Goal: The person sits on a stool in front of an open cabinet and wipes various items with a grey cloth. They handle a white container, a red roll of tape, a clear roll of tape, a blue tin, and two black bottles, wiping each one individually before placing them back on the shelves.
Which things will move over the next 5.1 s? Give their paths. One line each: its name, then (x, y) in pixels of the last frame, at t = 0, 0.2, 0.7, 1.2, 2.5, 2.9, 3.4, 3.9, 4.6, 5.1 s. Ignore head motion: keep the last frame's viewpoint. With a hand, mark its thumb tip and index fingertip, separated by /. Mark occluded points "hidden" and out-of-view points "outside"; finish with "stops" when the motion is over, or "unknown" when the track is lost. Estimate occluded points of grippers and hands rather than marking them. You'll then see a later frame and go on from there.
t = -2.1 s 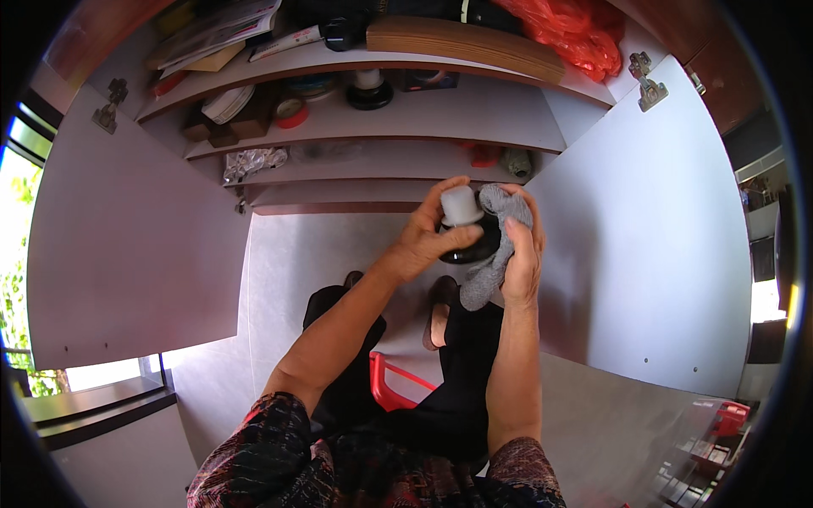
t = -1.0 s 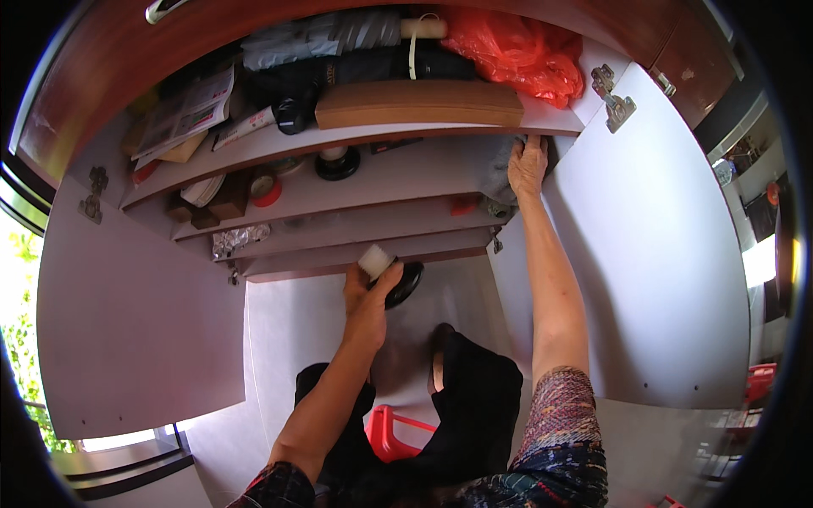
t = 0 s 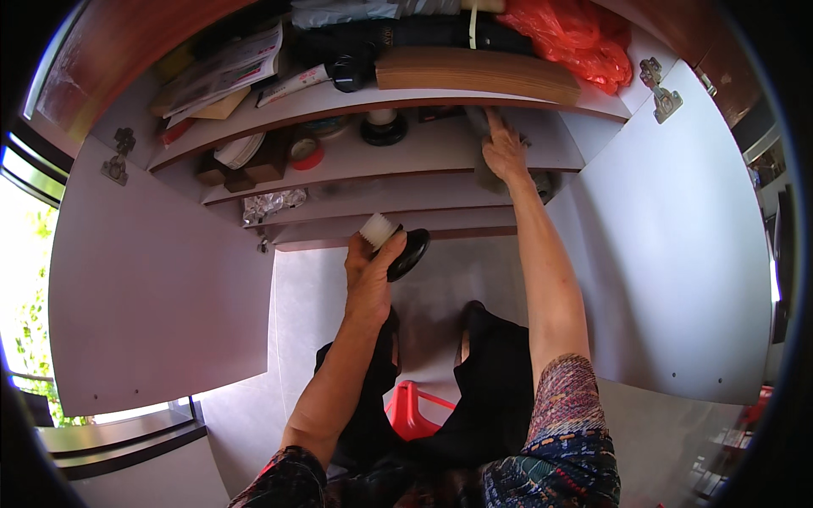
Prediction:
grey cloth: (484, 146) (414, 158) (449, 163) (548, 104) (470, 155) (399, 227) (472, 219) (514, 242) (502, 294) (498, 309)
black bottle with white cap: (395, 245) (384, 243) (372, 242) (379, 243) (387, 231) (415, 239) (454, 252) (498, 255) (529, 187) (560, 126)
left hand: (398, 235)/(383, 222) (391, 233)/(376, 222) (377, 230)/(363, 220) (387, 231)/(373, 219) (391, 220)/(388, 211) (376, 223)/(401, 208) (430, 235)/(450, 221) (482, 248)/(483, 223) (500, 175)/(506, 169) (555, 129)/(535, 107)
right hand: (483, 144)/(475, 113) (435, 176)/(410, 151) (465, 182)/(441, 158) (569, 118)/(559, 74) (481, 176)/(459, 150) (416, 258)/(398, 224) (480, 206)/(466, 190) (522, 230)/(507, 214) (509, 268)/(512, 266) (500, 271)/(504, 267)

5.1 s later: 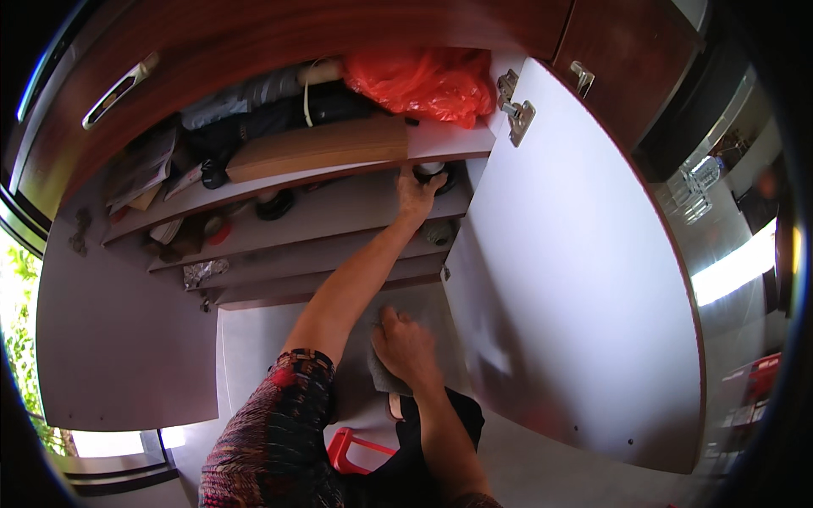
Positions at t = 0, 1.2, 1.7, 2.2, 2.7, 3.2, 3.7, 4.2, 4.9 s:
grey cloth: (382, 363) (371, 363) (363, 326) (349, 322) (332, 304) (342, 301) (358, 295) (362, 284) (350, 309)
black bottle with white cap: (272, 202) (277, 201) (275, 215) (318, 317) (309, 306) (315, 310) (322, 290) (326, 303) (324, 335)
left hand: (445, 176)/(424, 156) (300, 201)/(257, 192) (299, 219)/(271, 205) (347, 345)/(336, 292) (328, 308)/(326, 283) (315, 303)/(335, 281) (309, 280)/(335, 270) (321, 301)/(351, 281) (360, 366)/(338, 283)
right hand: (380, 327)/(387, 323) (363, 326)/(371, 320) (364, 305)/(370, 288) (348, 299)/(345, 281) (337, 302)/(335, 280) (355, 295)/(351, 280) (351, 292)/(368, 270) (364, 281)/(374, 262) (357, 310)/(357, 299)

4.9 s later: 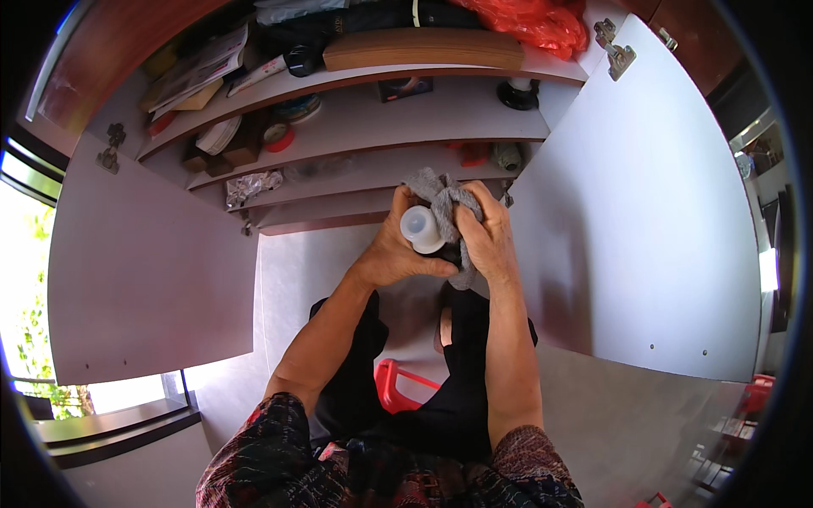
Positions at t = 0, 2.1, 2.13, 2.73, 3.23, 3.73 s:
grey cloth: (448, 211) (444, 187) (444, 188) (466, 189) (469, 258) (437, 231)
black bottle with white cap: (428, 234) (423, 205) (423, 206) (421, 215) (430, 217) (416, 193)
left hand: (456, 272)/(433, 184) (401, 180)/(424, 173) (402, 181)/(424, 173) (411, 186)/(428, 187) (438, 213)/(439, 192) (376, 176)/(404, 168)
right hand: (458, 211)/(455, 201) (435, 228)/(435, 213) (435, 225)/(435, 209) (430, 230)/(427, 198) (456, 198)/(451, 197) (460, 192)/(451, 184)

